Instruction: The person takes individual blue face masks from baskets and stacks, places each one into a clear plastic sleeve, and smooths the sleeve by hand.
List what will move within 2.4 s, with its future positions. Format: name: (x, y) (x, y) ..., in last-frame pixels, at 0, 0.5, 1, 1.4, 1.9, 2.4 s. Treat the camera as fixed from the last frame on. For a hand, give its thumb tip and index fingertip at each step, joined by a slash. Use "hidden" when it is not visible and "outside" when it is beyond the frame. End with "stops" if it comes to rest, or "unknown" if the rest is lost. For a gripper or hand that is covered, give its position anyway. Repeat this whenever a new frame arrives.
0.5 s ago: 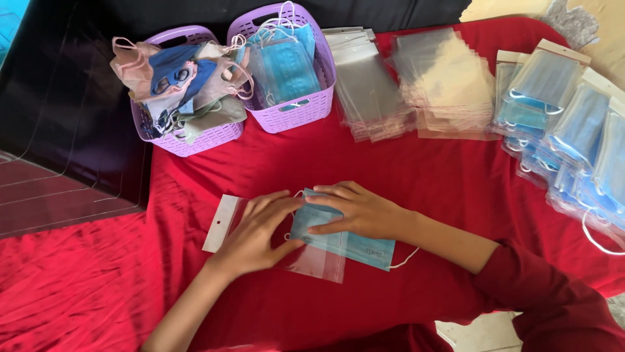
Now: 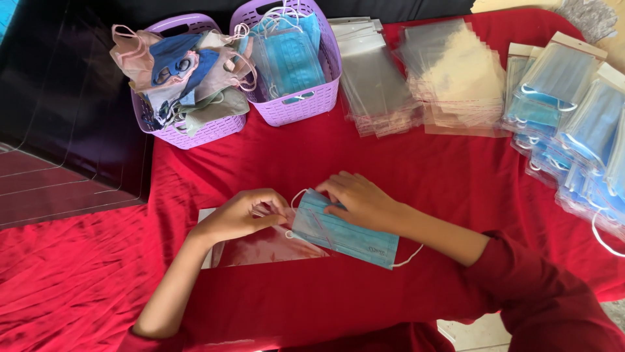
blue disposable face mask: (346, 231) (355, 223) (361, 216) (374, 196) (419, 160) (403, 184)
clear plastic sleeve with white header: (268, 242) (277, 238) (293, 226) (292, 218) (303, 211) (298, 213)
left hand: (285, 220)/(287, 216) (292, 210)/(294, 205) (309, 204)/(311, 201) (308, 193)/(308, 188) (330, 190)/(328, 190) (324, 189)/(327, 191)
right hand: (325, 210)/(322, 193) (338, 206)/(330, 183) (330, 197)/(334, 188) (345, 173)/(345, 161) (398, 140)/(394, 111) (377, 166)/(365, 142)

